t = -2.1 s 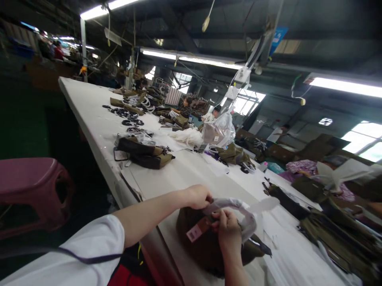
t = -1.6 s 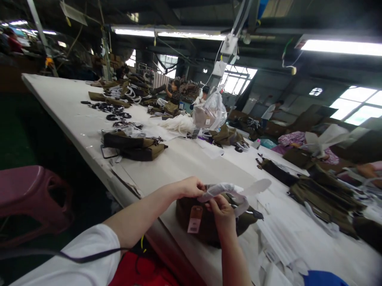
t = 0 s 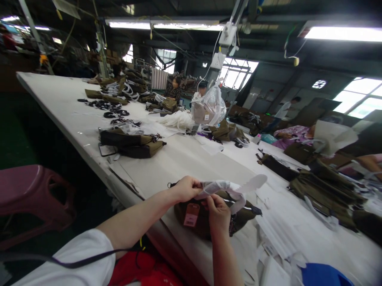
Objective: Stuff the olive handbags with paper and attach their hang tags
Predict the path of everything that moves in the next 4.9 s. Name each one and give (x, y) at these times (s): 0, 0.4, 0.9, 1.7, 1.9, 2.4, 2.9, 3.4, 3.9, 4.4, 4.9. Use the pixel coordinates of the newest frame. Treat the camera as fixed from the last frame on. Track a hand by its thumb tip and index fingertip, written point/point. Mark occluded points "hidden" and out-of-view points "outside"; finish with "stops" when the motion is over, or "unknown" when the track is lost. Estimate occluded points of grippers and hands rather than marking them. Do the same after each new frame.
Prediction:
olive handbag with wrapped handles: (209, 215) (209, 211) (209, 209) (201, 201) stops
brown hang tag: (192, 214) (172, 203) stops
thin plastic tag fastener: hidden hidden hidden hidden hidden hidden hidden (261, 283) (209, 252) (206, 245) (211, 242)
left hand: (205, 192)/(203, 195) (199, 183)/(199, 183) (184, 200)/(176, 184) (157, 189)/(154, 189) (155, 188)/(150, 189) (165, 194)/(159, 196) (164, 195)/(156, 197) (218, 258)/(224, 261) (206, 249)/(202, 262) (206, 244)/(204, 254) (207, 246)/(205, 253)
right hand: (207, 194)/(204, 195) (209, 203)/(207, 198) unknown

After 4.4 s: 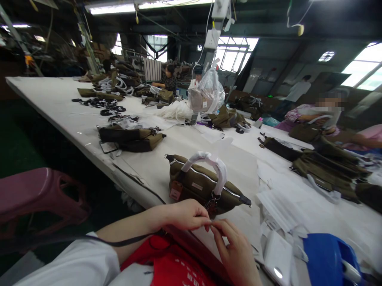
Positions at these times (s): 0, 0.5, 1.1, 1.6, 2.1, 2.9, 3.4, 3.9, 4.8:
thin plastic tag fastener: (211, 224) (215, 222) (218, 206) (219, 209) (223, 208) (221, 208) (218, 207) (215, 204) hidden
left hand: (210, 223)/(209, 232) (212, 225)/(211, 231) (213, 206)/(211, 202) (218, 210)/(215, 204) (211, 212)/(210, 205) (210, 214)/(212, 204) (209, 203)/(212, 201) (209, 203)/(212, 204) (206, 201)/(211, 200)
right hand: (213, 228)/(209, 228) (215, 227)/(213, 221) (222, 209)/(218, 209) (221, 210)/(216, 213) (230, 212)/(230, 213) (225, 210)/(223, 213) (223, 210)/(221, 212) (218, 205)/(214, 208) (215, 207)/(212, 207)

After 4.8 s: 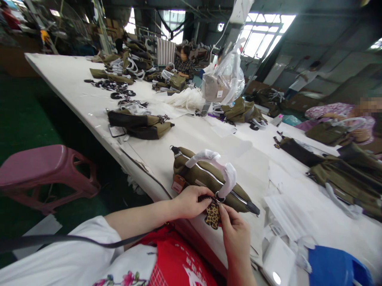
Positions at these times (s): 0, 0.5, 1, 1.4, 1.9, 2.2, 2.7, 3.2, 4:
leopard-print bag charm with cord: (213, 214) (215, 215) (213, 214) (210, 210) (212, 213) (210, 210) (206, 208) (208, 207) (210, 214)
thin plastic tag fastener: hidden hidden hidden (215, 189) (214, 197) hidden hidden hidden hidden
left hand: (211, 200)/(216, 200) (212, 202)/(216, 203) (216, 200)/(216, 202) (211, 181)/(210, 185) (214, 181)/(209, 187) (217, 189)/(213, 188) (216, 192)/(215, 187) (211, 196)/(214, 198) (219, 208)/(220, 202)
right hand: (220, 208)/(216, 206) (220, 206)/(215, 206) (219, 207)/(213, 206) (220, 206)/(215, 204) (218, 208)/(217, 205) (218, 206)/(221, 204) (223, 202)/(223, 197) (221, 202)/(221, 202) (224, 205)/(221, 206)

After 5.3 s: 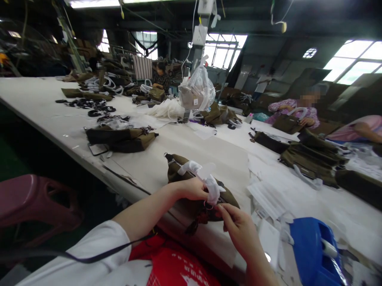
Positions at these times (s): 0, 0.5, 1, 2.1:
left hand: (212, 200)/(215, 202) (210, 207)/(211, 207) (214, 201)/(215, 202) (203, 215)/(206, 204)
right hand: (218, 207)/(213, 210) (216, 208)/(212, 215) (218, 202)/(219, 218) (212, 206)/(215, 216)

